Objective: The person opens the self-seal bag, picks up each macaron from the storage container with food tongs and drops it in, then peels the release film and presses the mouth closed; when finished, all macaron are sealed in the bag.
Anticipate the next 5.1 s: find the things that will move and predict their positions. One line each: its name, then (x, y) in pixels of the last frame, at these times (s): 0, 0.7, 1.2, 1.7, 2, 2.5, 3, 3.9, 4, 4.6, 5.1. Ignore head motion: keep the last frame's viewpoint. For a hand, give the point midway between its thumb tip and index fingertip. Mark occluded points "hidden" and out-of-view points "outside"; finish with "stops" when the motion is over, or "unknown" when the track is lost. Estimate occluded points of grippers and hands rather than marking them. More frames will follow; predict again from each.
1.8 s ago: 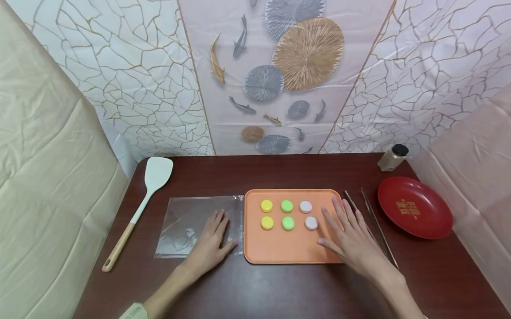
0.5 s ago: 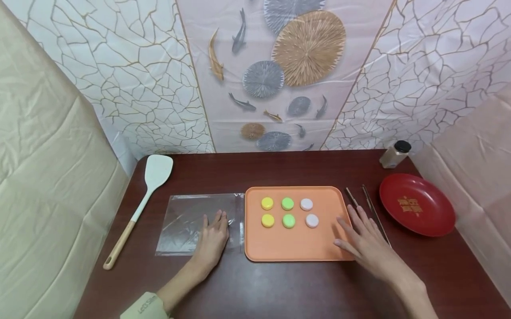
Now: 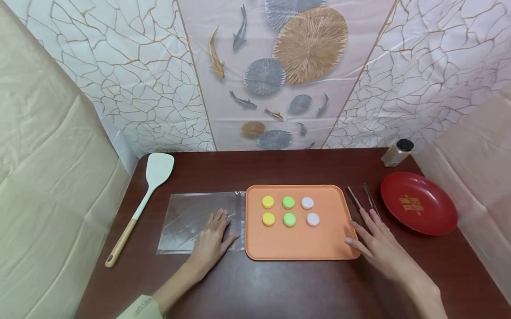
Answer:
metal food tongs: (372, 215) (372, 215) (372, 215) (372, 215) (372, 215) (372, 215) (372, 215) (373, 216) (373, 216) (365, 208) (342, 217)
right hand: (351, 232) (356, 236) (364, 231) (358, 233) (363, 234) (370, 232) (368, 233) (383, 226) (382, 227) (377, 225) (357, 233)

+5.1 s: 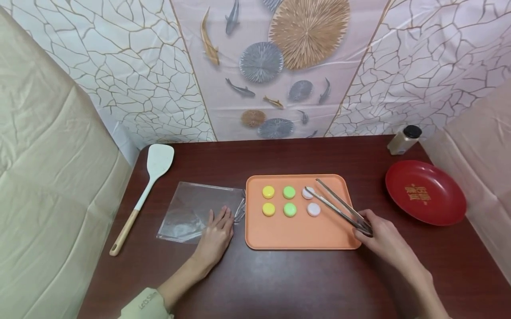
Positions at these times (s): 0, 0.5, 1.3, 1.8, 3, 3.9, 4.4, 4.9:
clear self-seal plastic bag: (202, 214) (201, 216) (200, 215) (201, 216) (201, 219) (199, 229) (198, 226) (200, 223)
metal food tongs: (341, 209) (341, 212) (340, 209) (342, 208) (267, 229) (250, 227) (244, 226) (239, 227)
pale lavender macaron: (308, 192) (308, 192) (309, 191) (312, 190) (235, 221) hidden hidden hidden
left hand: (236, 219) (234, 219) (233, 228) (232, 228) (226, 228) (233, 230) (232, 218) (228, 219)
right hand: (359, 224) (356, 224) (356, 218) (358, 218) (290, 237) (271, 233) (268, 234) (266, 234)

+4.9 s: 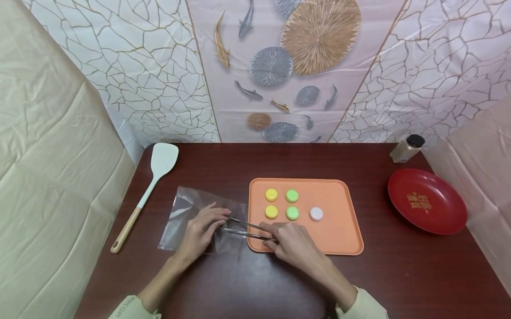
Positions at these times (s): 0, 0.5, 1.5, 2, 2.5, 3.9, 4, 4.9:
metal food tongs: (244, 228) (229, 228) (218, 222) (217, 222) (225, 222) (343, 235) stops
pale lavender macaron: hidden (195, 218) (183, 210) stops
left hand: (232, 220) (236, 221) (233, 223) (229, 222) (219, 219) (220, 214) stops
right hand: (269, 236) (250, 230) (237, 229) (234, 224) (245, 228) (365, 249) (369, 250) (368, 246)

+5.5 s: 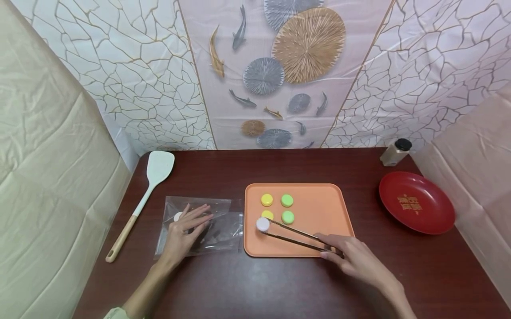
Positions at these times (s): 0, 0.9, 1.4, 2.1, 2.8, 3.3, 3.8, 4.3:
metal food tongs: (299, 240) (262, 233) (241, 231) (221, 231) (213, 233) (224, 225) (246, 217) (255, 215)
pale lavender macaron: (263, 224) (225, 227) (205, 231) hidden hidden hidden hidden hidden
right hand: (320, 245) (282, 238) (260, 234) (239, 231) (231, 231) (255, 223) (268, 221) (277, 224)

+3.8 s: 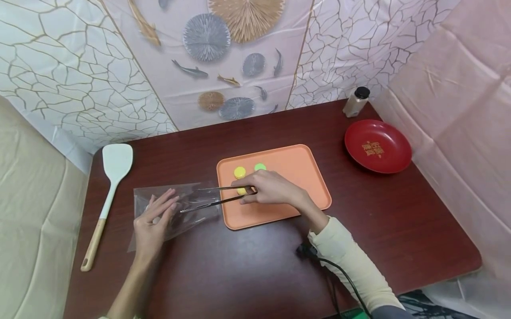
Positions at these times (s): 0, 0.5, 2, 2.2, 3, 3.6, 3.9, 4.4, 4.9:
metal food tongs: (217, 197) (225, 193) (287, 205) (291, 203) (282, 191) (281, 190) (281, 189) (281, 190) (262, 209)
green macaron: (260, 167) (260, 167) (260, 167) (260, 167) (260, 167) (260, 167) (258, 171) (257, 172) (224, 194)
right hand: (241, 196) (249, 197) (304, 222) (306, 217) (297, 203) (295, 203) (296, 200) (295, 200) (277, 216)

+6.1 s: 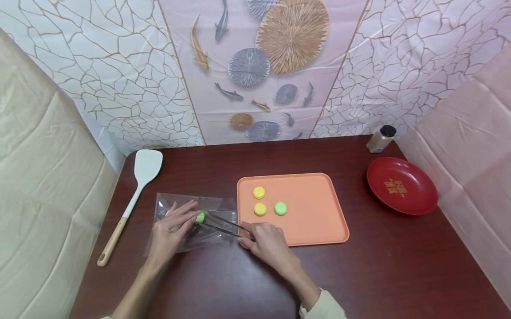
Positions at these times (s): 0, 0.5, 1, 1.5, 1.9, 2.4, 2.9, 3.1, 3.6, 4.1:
metal food tongs: (228, 227) (222, 221) (242, 234) (280, 243) (306, 236) (312, 238) (311, 237) (307, 237) (270, 238) (253, 238)
green macaron: (280, 208) (280, 208) (280, 208) (280, 208) (280, 208) (280, 208) (280, 210) (275, 210) (233, 220) (216, 221)
right hand: (244, 232) (239, 225) (263, 245) (299, 254) (322, 251) (326, 250) (326, 247) (324, 248) (288, 251) (274, 251)

